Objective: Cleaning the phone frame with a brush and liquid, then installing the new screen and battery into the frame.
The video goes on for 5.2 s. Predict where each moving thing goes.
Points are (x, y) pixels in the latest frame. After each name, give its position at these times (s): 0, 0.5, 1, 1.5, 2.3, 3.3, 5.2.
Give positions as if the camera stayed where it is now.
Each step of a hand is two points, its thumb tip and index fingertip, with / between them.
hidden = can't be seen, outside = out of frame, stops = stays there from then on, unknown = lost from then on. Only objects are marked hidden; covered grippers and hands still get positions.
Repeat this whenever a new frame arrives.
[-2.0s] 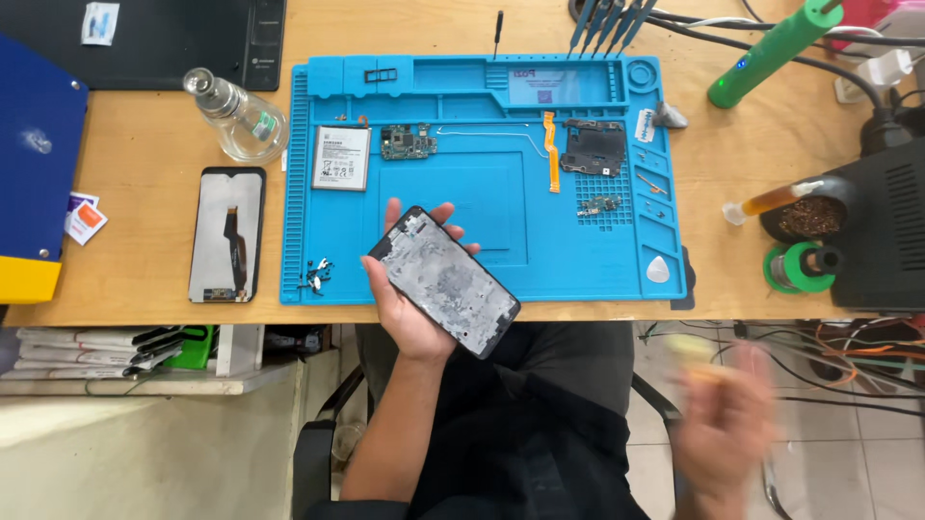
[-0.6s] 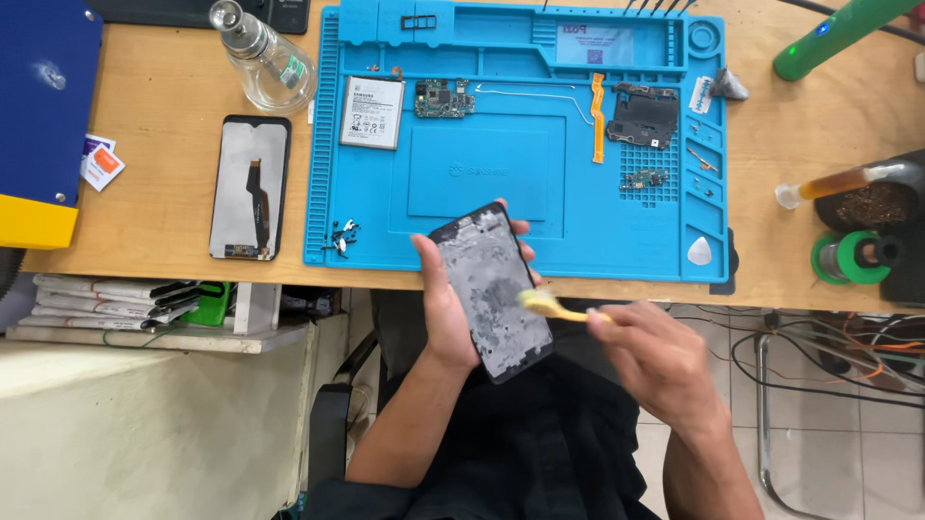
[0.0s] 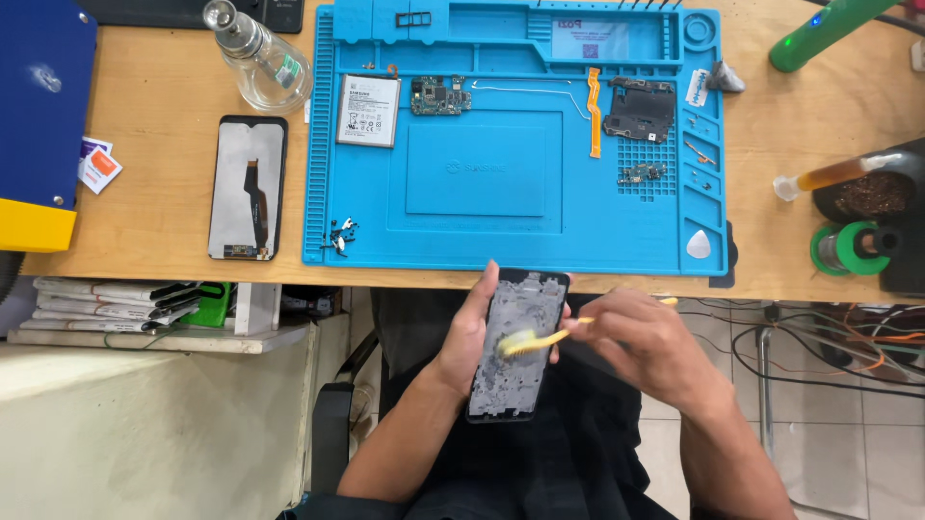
black and silver phone frame: (517, 345) (516, 371) (511, 372) (485, 366) (470, 301) (371, 244) (490, 190)
yellow toothbrush: (585, 326) (576, 355) (584, 345) (598, 325) (553, 327) (594, 234) hidden
left hand: (485, 272)/(564, 303) (508, 308)/(557, 338) (498, 302)/(551, 334) (457, 302)/(522, 326) (392, 265)/(503, 254) (296, 291)/(252, 222) (470, 234)/(470, 178)
right hand: (576, 337)/(584, 346) (556, 362)/(567, 378) (570, 354)/(576, 368) (593, 334)/(594, 346) (546, 336)/(551, 347) (596, 246)/(601, 256) unknown

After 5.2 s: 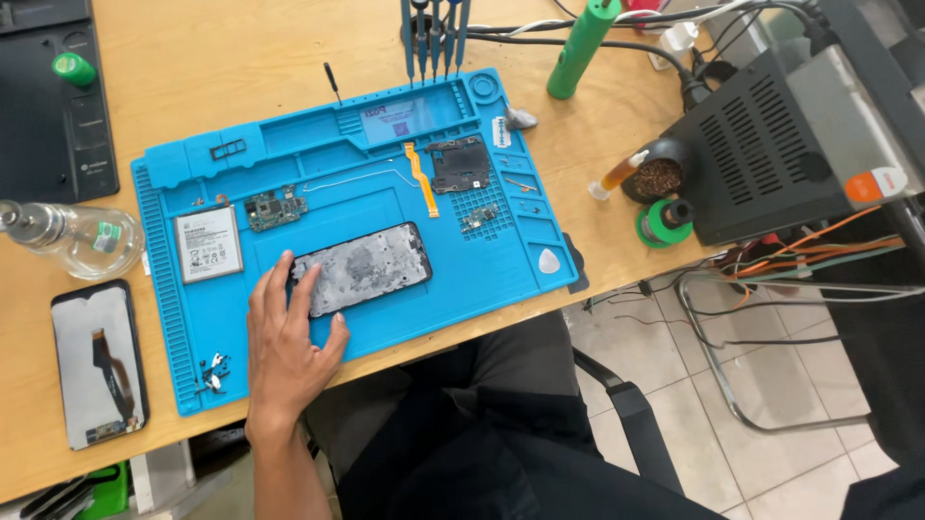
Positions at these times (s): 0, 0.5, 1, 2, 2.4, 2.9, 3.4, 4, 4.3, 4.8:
black and silver phone frame: (360, 270) (365, 273) (365, 273) (365, 273) (365, 273) (365, 273) (365, 273) (364, 295) (364, 293) (369, 287)
small gray cleaning cloth: (520, 120) (520, 120) (520, 120) (513, 125) (351, 122) outside outside outside outside outside
left hand: (339, 326)/(320, 276) (339, 327)/(323, 278) (340, 327)/(321, 278) (340, 323)/(313, 271) (342, 324)/(306, 279) (353, 330)/(271, 277) stops

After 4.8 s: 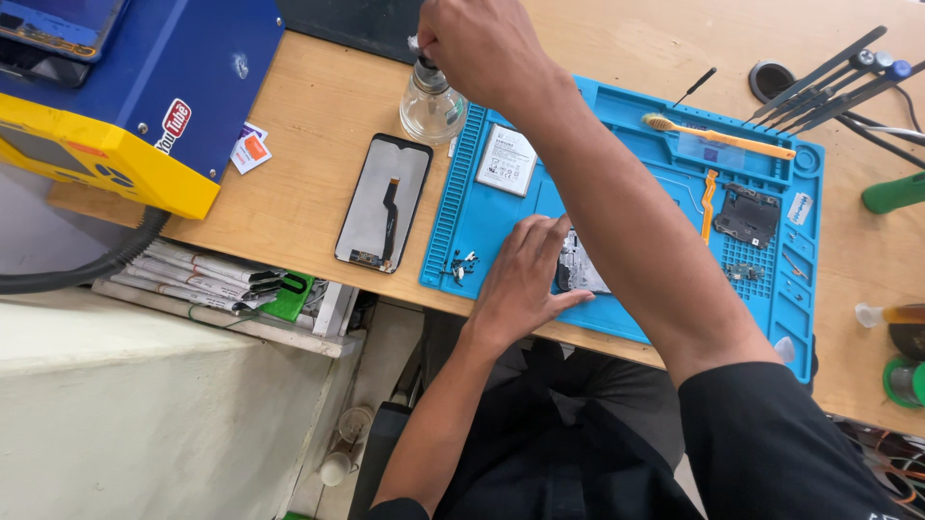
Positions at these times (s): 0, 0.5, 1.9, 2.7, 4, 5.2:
black and silver phone frame: (582, 269) (625, 282) (621, 298) (628, 299) (640, 306) (636, 296)
small gray cleaning cloth: (418, 46) (620, 142) (645, 277) (649, 277) (608, 326) (628, 292)
left hand: (591, 304)/(575, 224) (607, 329)/(581, 243) (647, 359)/(596, 302) stops
right hand: (437, 43)/(439, 60) (626, 142)/(629, 139) (647, 287)/(650, 283) (637, 293)/(643, 297) (618, 311)/(622, 314) (621, 305)/(627, 307)

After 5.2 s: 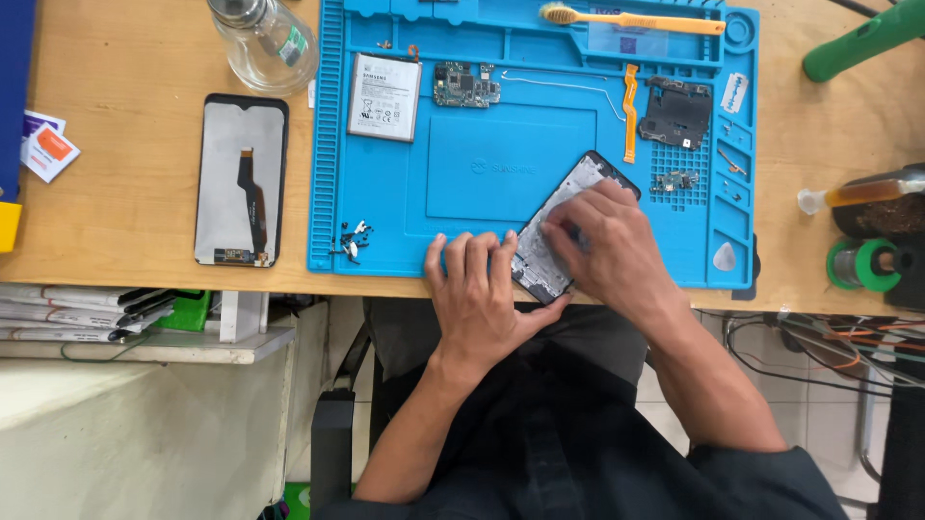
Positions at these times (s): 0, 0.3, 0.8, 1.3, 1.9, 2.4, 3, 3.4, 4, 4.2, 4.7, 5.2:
small gray cleaning cloth: (549, 231) (534, 274) (552, 219) (565, 271) (609, 214) (612, 226) (600, 243) (602, 227) (595, 237) (599, 237) (601, 215) (584, 248)
left hand: (575, 303)/(513, 250) (576, 305)/(512, 250) (576, 304)/(514, 251) (575, 303)/(515, 250) (576, 306)/(514, 253) (592, 305)/(552, 232) (582, 286)/(564, 246) stops
right hand: (541, 249)/(548, 250) (536, 254)/(543, 255) (546, 239)/(553, 244) (573, 250)/(581, 255) (609, 223)/(614, 224) (615, 231)/(619, 229) (606, 241)/(606, 242) (604, 235)/(611, 235) (591, 249)/(599, 249) (601, 238)/(610, 237) (595, 237)/(606, 233) (587, 241)/(595, 239)

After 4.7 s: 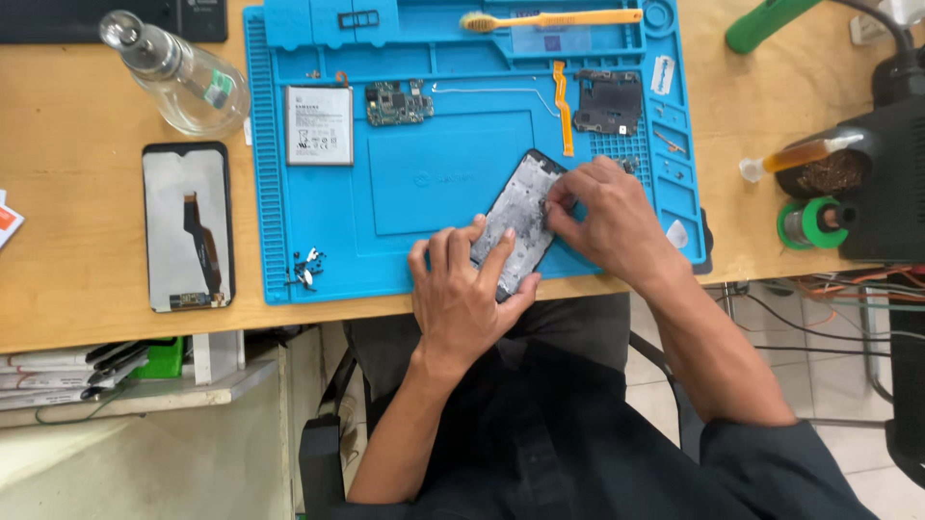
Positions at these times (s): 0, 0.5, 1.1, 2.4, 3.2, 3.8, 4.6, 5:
black and silver phone frame: (520, 225) (522, 239) (526, 236) (527, 231) (519, 248) stops
small gray cleaning cloth: (549, 211) (538, 244) (545, 237) (558, 239) (553, 231) (480, 269) (458, 242) (473, 277)
left hand: (537, 287)/(513, 250) (537, 286)/(512, 249) (536, 285)/(513, 248) (537, 288)/(514, 249) (504, 297)/(472, 209) (504, 301)/(461, 199) stops
right hand: (547, 232)/(556, 227) (540, 238)/(548, 235) (546, 234)/(552, 230) (563, 238)/(567, 240) (570, 235)/(558, 239) (492, 257)/(487, 251) (477, 266)/(475, 251) (476, 282)/(473, 267)

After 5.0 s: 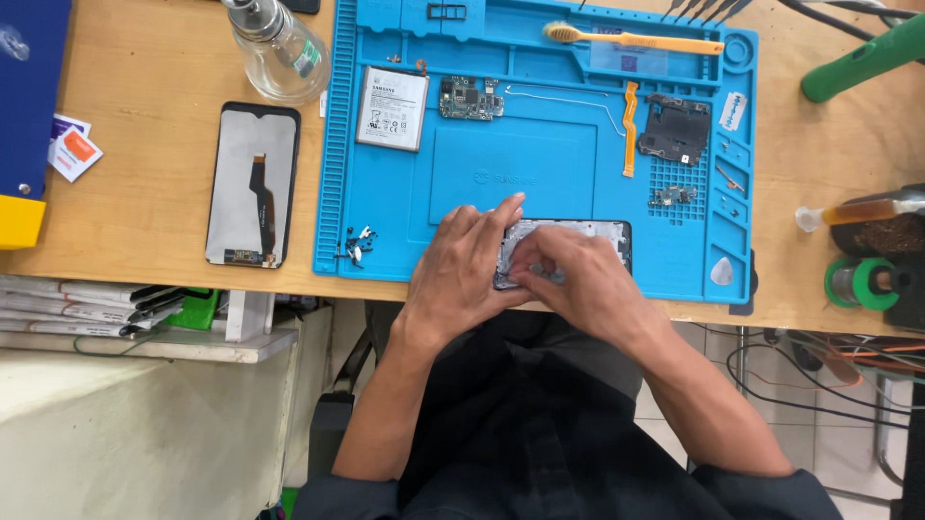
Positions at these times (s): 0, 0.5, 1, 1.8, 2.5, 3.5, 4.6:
small gray cleaning cloth: (515, 276) (512, 278) (512, 253) (569, 287) (517, 210) (527, 217) (522, 207)
left hand: (534, 303)/(521, 203) (535, 305)/(521, 205) (535, 305)/(524, 209) (603, 362)/(553, 286) (585, 344)/(550, 292) stops
right hand: (517, 281)/(517, 265) (515, 279)/(520, 264) (512, 262)/(524, 255) (576, 292)/(572, 290) (528, 216)/(527, 213) (531, 223)/(534, 224) (528, 210)/(534, 218)

